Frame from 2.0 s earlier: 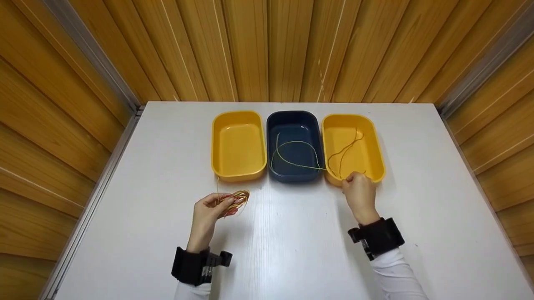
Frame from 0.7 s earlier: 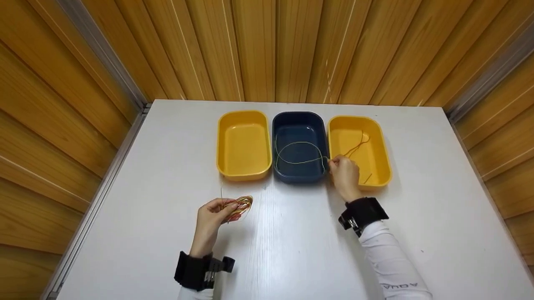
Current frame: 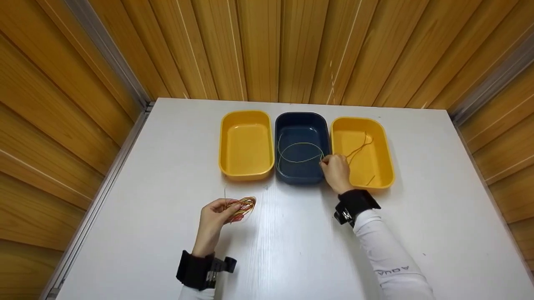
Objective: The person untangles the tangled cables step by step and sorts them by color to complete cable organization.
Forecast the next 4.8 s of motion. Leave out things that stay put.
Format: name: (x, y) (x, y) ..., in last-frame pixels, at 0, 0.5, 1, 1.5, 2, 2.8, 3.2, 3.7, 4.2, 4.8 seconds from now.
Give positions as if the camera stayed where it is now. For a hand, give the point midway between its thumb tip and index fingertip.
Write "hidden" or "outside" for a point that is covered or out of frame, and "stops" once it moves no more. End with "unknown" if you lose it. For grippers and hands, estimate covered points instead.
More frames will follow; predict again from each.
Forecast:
tangled bundle of colored cables: (242, 209) (245, 209) (255, 205) (273, 200) (291, 201) (302, 205) (302, 206) (299, 205) (286, 202) (274, 199)
red cable: hidden hidden hidden hidden hidden hidden hidden (316, 198) (326, 190) (336, 190)
left hand: (244, 207) (247, 207) (257, 204) (275, 199) (292, 200) (307, 203) (307, 204) (304, 203) (289, 201) (275, 198)
right hand: (327, 165) (330, 170) (336, 168) (338, 174) (328, 187) (317, 202) (319, 202) (326, 200) (346, 196) (362, 195)

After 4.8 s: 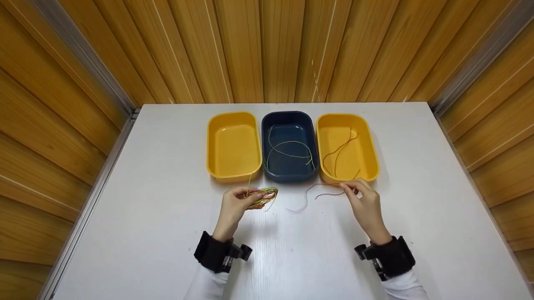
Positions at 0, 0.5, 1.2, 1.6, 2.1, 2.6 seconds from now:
tangled bundle of colored cables: (264, 197) (247, 196) (247, 197) (247, 198) (249, 199) (253, 197)
red cable: (324, 185) (341, 180) (349, 172) (351, 163) (354, 154) (354, 149)
left hand: (265, 197) (249, 195) (249, 197) (249, 198) (250, 199) (254, 198)
right hand: (349, 188) (369, 184) (374, 179) (378, 171) (382, 163) (384, 159)

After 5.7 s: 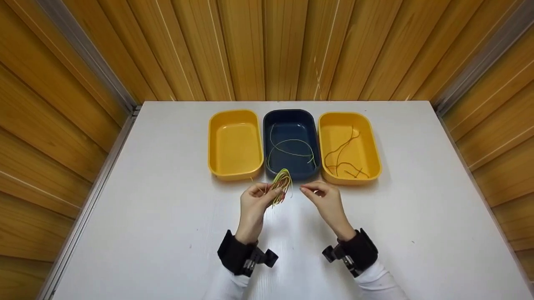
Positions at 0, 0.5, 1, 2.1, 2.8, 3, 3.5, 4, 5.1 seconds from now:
tangled bundle of colored cables: (280, 186) (285, 186) (286, 186) (280, 189) (281, 194) (281, 195) (281, 196) (280, 196) (270, 199)
red cable: hidden hidden hidden (298, 184) (307, 184) (308, 183) (310, 183) (313, 183) (323, 179)
left hand: (283, 192) (287, 190) (289, 191) (283, 195) (281, 199) (282, 199) (281, 199) (280, 201) (268, 200)
right hand: (306, 190) (296, 202) (293, 204) (312, 193) (326, 188) (327, 187) (330, 184) (336, 181) (363, 173)

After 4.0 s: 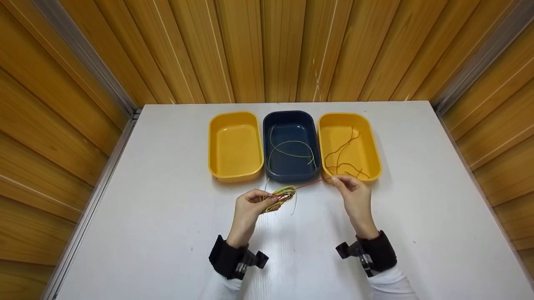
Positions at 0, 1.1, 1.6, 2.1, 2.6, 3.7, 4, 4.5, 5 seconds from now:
tangled bundle of colored cables: (281, 197) (272, 200) (268, 199) (271, 199) (268, 195) (266, 197) (264, 196) (237, 190) (244, 191)
red cable: (314, 183) (323, 179) (331, 178) (335, 177) (328, 168) (333, 177) (336, 176) (361, 181) (354, 170)
left hand: (281, 202) (269, 202) (265, 201) (267, 201) (264, 198) (263, 199) (259, 197) (235, 194) (242, 196)
right hand: (337, 182) (364, 173) (371, 172) (375, 170) (368, 177) (368, 174) (380, 172) (407, 170) (405, 168)

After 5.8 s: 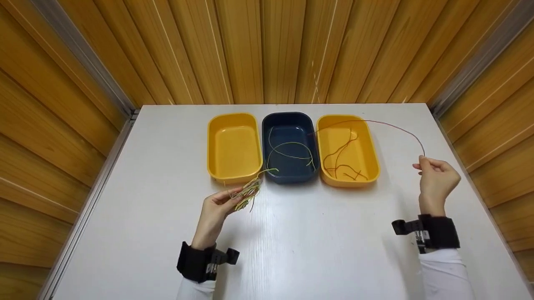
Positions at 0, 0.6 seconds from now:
right hand: (425, 160) (433, 150)

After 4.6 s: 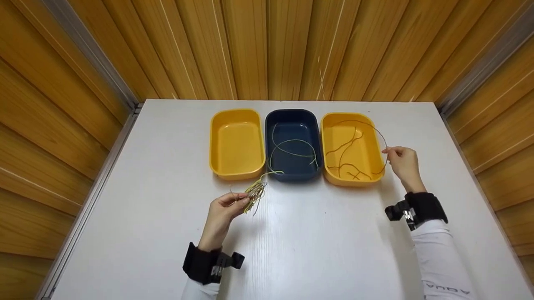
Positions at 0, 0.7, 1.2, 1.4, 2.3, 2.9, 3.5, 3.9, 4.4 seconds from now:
tangled bundle of colored cables: (255, 194) (256, 195) (260, 194) (264, 193) (289, 190) (293, 191) (291, 192) (293, 195) (296, 198)
red cable: (369, 125) (360, 132) (355, 141) stops
left hand: (253, 202) (255, 203) (259, 202) (262, 201) (288, 200) (293, 201) (289, 201) stops
right hand: (392, 153) (380, 163) (383, 162) (377, 163) (317, 193) (302, 203) (317, 193) (329, 184) (338, 180)

